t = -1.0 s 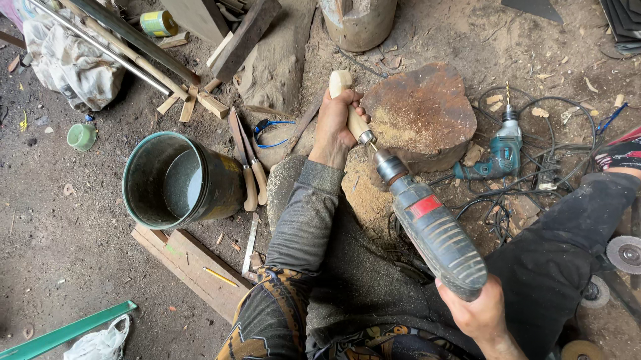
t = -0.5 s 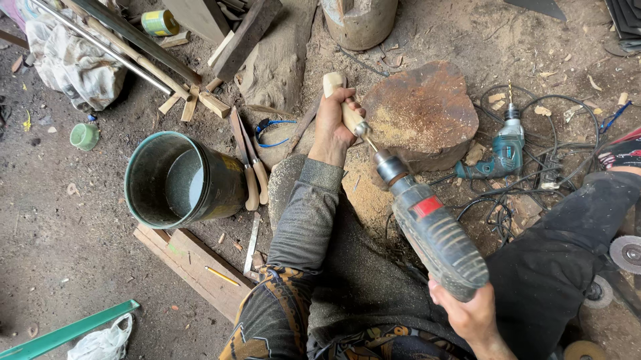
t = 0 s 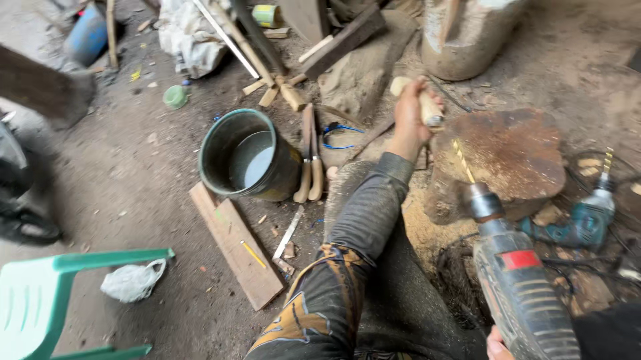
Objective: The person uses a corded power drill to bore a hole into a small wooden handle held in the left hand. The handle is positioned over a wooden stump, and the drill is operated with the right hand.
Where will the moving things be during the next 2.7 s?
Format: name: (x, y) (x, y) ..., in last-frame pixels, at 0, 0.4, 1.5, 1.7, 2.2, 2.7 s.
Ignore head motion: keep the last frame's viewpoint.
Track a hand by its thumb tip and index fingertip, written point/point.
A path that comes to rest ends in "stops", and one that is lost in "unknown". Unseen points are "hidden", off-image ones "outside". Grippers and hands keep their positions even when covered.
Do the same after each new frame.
gray power drill with red label: (523, 282) (506, 270) (486, 246) (484, 252) (598, 230) outside
pale wooden handle with metal ferrule: (421, 99) (430, 95) (462, 112) (448, 104) (464, 90) (437, 101)
left hand: (423, 76)/(425, 81) (432, 68)/(432, 73) (476, 86)/(467, 82) (454, 81)/(447, 78) (470, 90)/(459, 74) (458, 97)/(436, 90)
right hand: (488, 329)/(496, 310) (495, 336)/(505, 318) (489, 306)/(509, 294) (492, 314)/(510, 299) (549, 298)/(556, 286) (608, 255)/(617, 235)

